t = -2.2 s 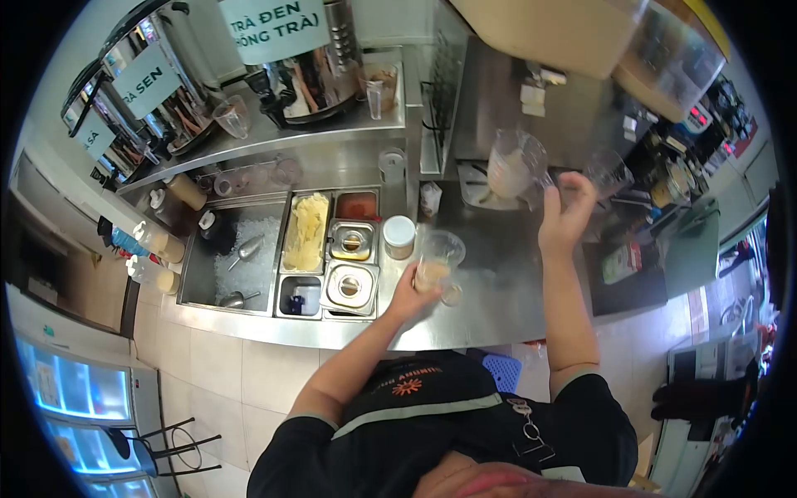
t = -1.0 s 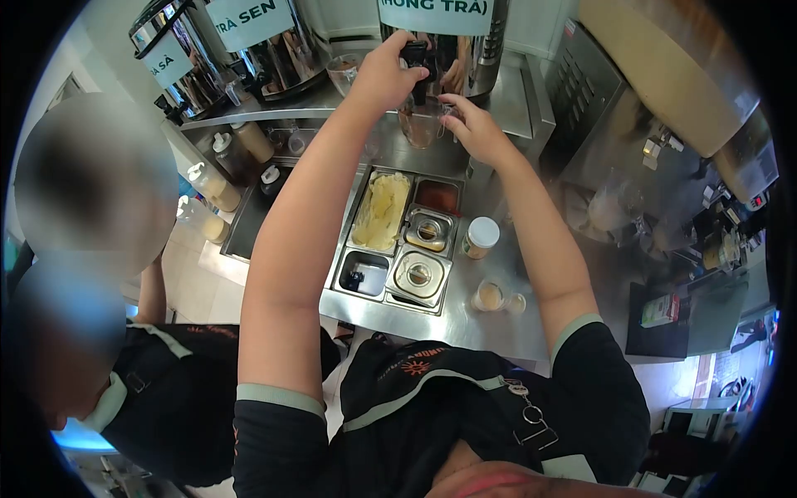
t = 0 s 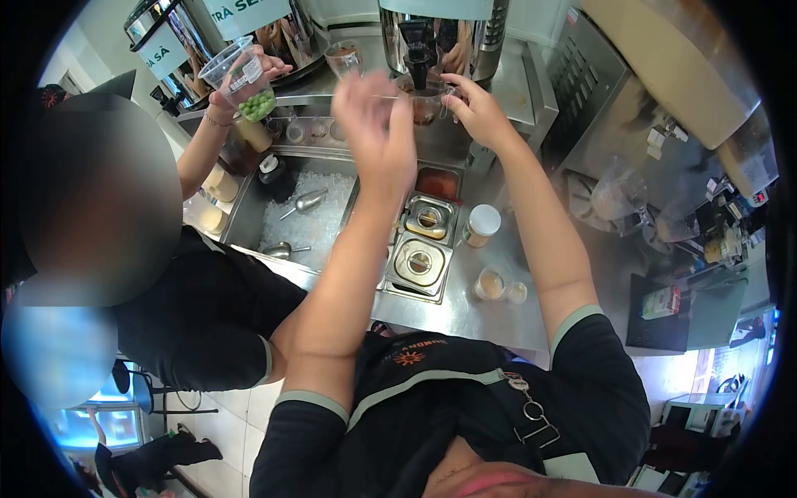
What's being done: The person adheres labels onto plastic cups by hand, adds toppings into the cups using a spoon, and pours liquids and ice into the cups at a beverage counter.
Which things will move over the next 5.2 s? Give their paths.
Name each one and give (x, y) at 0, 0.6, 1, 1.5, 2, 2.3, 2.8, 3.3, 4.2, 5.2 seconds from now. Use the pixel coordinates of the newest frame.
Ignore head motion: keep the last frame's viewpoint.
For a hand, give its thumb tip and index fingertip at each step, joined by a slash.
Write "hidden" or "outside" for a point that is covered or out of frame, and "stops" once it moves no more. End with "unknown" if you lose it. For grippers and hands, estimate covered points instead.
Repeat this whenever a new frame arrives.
clear plastic cup of milk tea: (489, 285) (492, 283) (508, 295) (464, 295) (365, 396) (280, 443) (187, 421) (141, 335) (171, 240) (201, 235)
small tea-stained measuring cup: (426, 101) (504, 237) (520, 293) (515, 277) (519, 86) hidden hidden hidden hidden hidden
metal ice scoop: (308, 200) (308, 200) (308, 200) (308, 200) (308, 200) (308, 200) (308, 200) (308, 200) (308, 196) (303, 230)
left hand: (414, 115)/(366, 84) (498, 303)/(492, 263) (515, 308)/(513, 273) (479, 323)/(457, 270) (398, 409)/(343, 373) (304, 452)/(264, 432) (205, 429)/(181, 407) (151, 348)/(142, 322) (168, 259)/(176, 233) (193, 252)/(206, 228)
right hand: (446, 100)/(444, 80) (526, 248)/(527, 222) (527, 295)/(524, 283) (543, 263)/(530, 248) (522, 87)/(531, 76) (571, 168)/(569, 123) (277, 414)/(277, 407) (221, 325)/(221, 311) (286, 203)/(296, 207) (311, 234)/(320, 238)

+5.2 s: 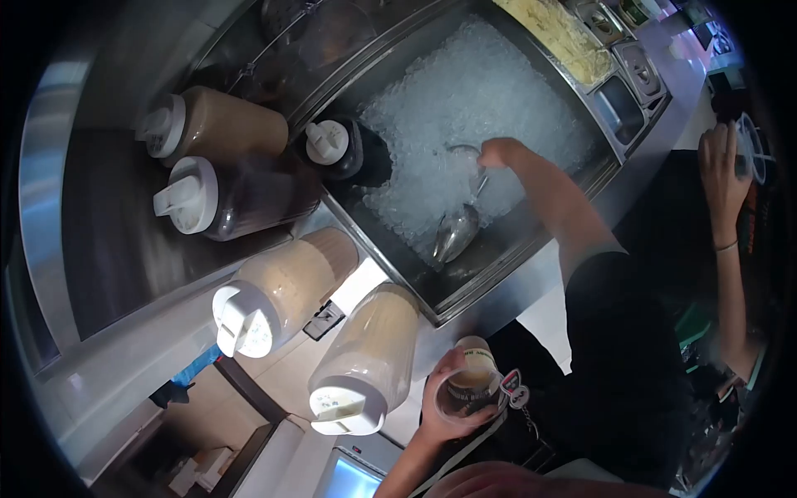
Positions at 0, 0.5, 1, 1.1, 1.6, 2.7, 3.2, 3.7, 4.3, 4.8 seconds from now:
clear plastic cup of milk tea: (470, 380) (459, 269) (474, 215) (472, 214) (474, 209) (582, 303) (748, 163) hidden hidden hidden
metal ice scoop: (466, 171) (510, 162) (543, 162) (539, 160) (556, 156) (456, 155) stops
labeled plastic cup with green toppings: hidden hidden hidden hidden hidden hidden hidden (646, 332) outside hidden
left hand: (497, 407)/(459, 361) (487, 280)/(431, 253) (494, 231)/(444, 195) (494, 227)/(443, 192) (501, 224)/(447, 188) (607, 345)/(573, 269) unknown
right hand: (484, 161)/(489, 157) (564, 173)/(573, 166) (600, 167)/(611, 164) (600, 166)/(612, 163) (619, 163)/(634, 153) (652, 179)/(643, 159) (617, 373)/(646, 339) (606, 324)/(617, 253) unknown

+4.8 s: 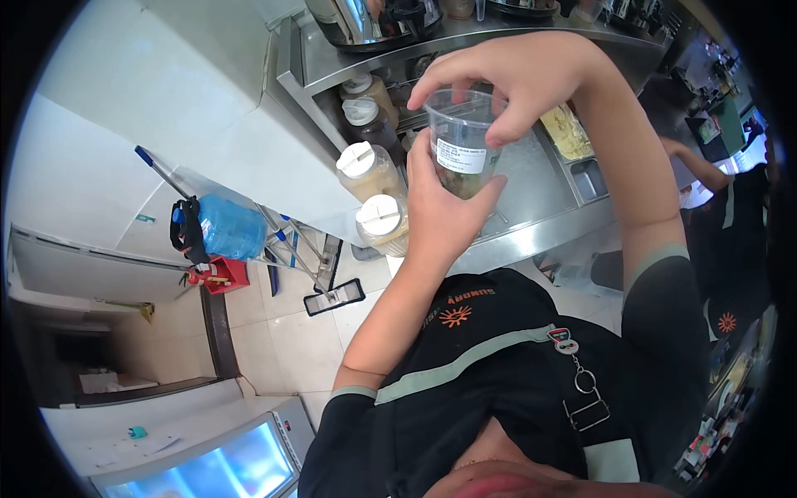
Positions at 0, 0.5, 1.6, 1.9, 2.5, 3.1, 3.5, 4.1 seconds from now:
labeled plastic cup with green toppings: (464, 144) (464, 145) (405, 274) stops
milk tea jug with handwritten white lid: (369, 95) (369, 95) (371, 101) (373, 107) (446, 117) (524, 249) (478, 253) (367, 369)
left hand: (498, 181)/(441, 130) (500, 175)/(427, 127) (417, 334)/(380, 336) (423, 398)/(403, 407) (371, 353)/(360, 347) (520, 271)/(509, 225) (498, 268)/(477, 233) (421, 335)/(374, 342)
right hand: (500, 140)/(425, 99) (505, 127)/(421, 106) (340, 82)/(340, 68) (347, 82)/(347, 66) (432, 98)/(438, 92) (542, 188)/(554, 196) (473, 205)/(493, 190) (510, 53)/(511, 48)

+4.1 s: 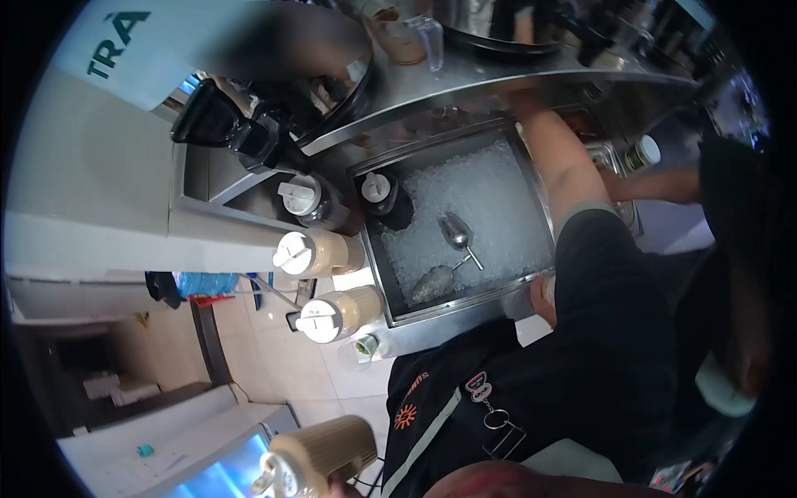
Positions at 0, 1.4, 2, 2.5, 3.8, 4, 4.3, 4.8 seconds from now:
milk tea jug with handwritten white lid: (318, 457) (284, 430) (284, 444) (286, 445) (283, 442) (284, 442) (296, 440) (302, 431)
clear measuring cup with handle: hidden (391, 386) (349, 413) (344, 406) (341, 402) (341, 403) (342, 405) (371, 365)
left hand: (357, 446)/(321, 442) (291, 451)/(260, 422) (280, 464)/(261, 439) (281, 467)/(262, 441) (278, 464)/(258, 439) (281, 463)/(259, 439) (299, 457)/(276, 436) (318, 442)/(294, 430)
right hand: (496, 79)/(499, 71) (411, 373)/(423, 376) (363, 401)/(378, 401) (358, 393)/(372, 392) (355, 389)/(370, 386) (355, 390)/(369, 388) (355, 391)/(367, 395) (382, 357)/(392, 360)

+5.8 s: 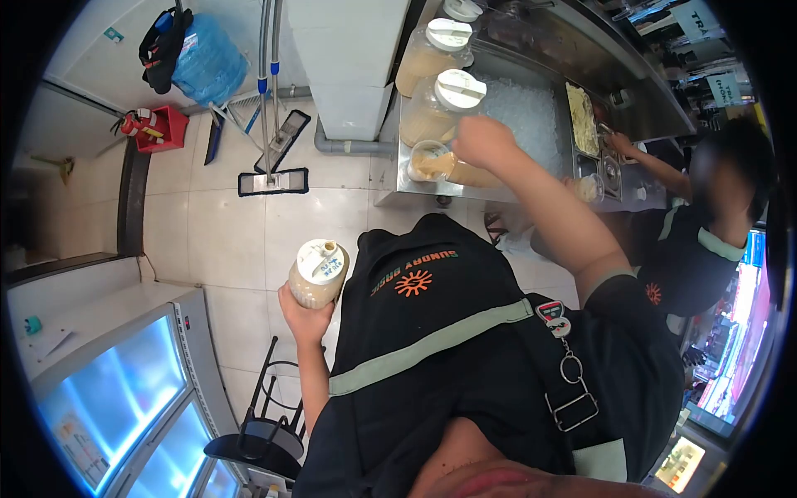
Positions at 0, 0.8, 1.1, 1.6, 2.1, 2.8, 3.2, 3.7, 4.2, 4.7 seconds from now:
labeled plastic cup with green toppings: (430, 163) (430, 163) (430, 163) (430, 163) (430, 163) hidden hidden (427, 167) (425, 163) (452, 50)
milk tea jug with handwritten white lid: (319, 274) (322, 263) (326, 264) (378, 290) (362, 265) (597, 152) (628, 151) (540, 23) hidden hidden
clear measuring cup with handle: (445, 151) (500, 153) (567, 88) hidden hidden hidden hidden hidden hidden hidden
left hand: (328, 298)/(302, 279) (339, 287)/(308, 263) (360, 276)/(309, 254) (430, 273)/(366, 281) (428, 269)/(345, 252) (580, 200)/(579, 113) (569, 152)/(566, 84) (439, 196)/(397, 166) (447, 174)/(405, 155) (483, 80)/(345, 59)
right hand: (464, 144)/(468, 142) (523, 148)/(523, 147) (576, 83)/(573, 76) (581, 51)/(585, 50) (589, 67)/(583, 64) (634, 206)/(651, 148) (635, 124)/(626, 115) (544, 13)/(544, 16) outside (486, 120)/(488, 121)

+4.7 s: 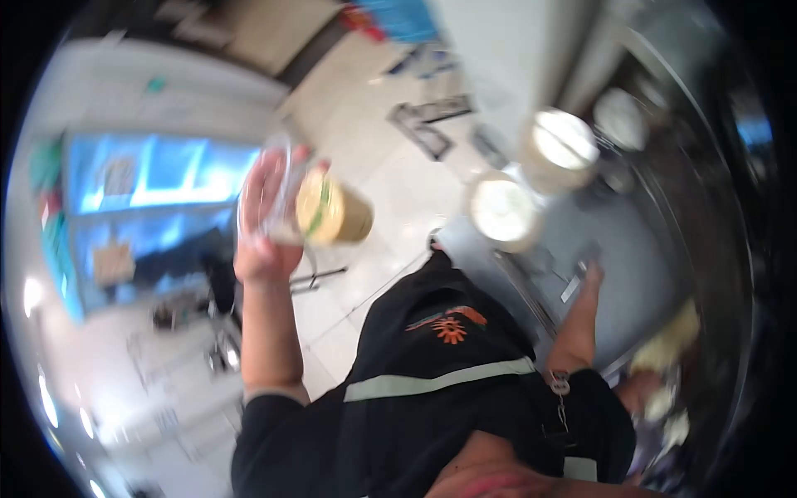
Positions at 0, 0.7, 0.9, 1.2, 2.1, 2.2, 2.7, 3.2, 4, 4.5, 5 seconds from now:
metal ice scoop: (587, 259) (602, 270) (584, 254) (579, 249) (589, 278) (597, 283) (636, 329) (631, 325) (661, 339) (584, 341) hidden
labeled plastic cup with green toppings: (311, 203) (168, 165) (170, 165) (166, 155) (148, 139) (175, 129) (525, 338) (600, 295) (613, 275) (579, 326) outside
left hand: (265, 252)/(276, 154) (130, 136)/(155, 121) (134, 132)/(155, 121) (126, 127)/(147, 112) (73, 158)/(136, 78) (73, 173)/(157, 56) (504, 384)/(547, 315) (589, 326)/(617, 283) (606, 309)/(624, 261) (558, 361)/(599, 317) outside
right hand: (593, 253)/(597, 256) (612, 279)/(613, 281) (592, 257)/(596, 256) (585, 257)/(589, 248) (581, 311)/(582, 307) (587, 318)/(587, 315) (627, 382)/(629, 375) (643, 372)/(644, 362) (661, 382)/(671, 371) (548, 364)/(563, 352) (403, 435)/(402, 432)

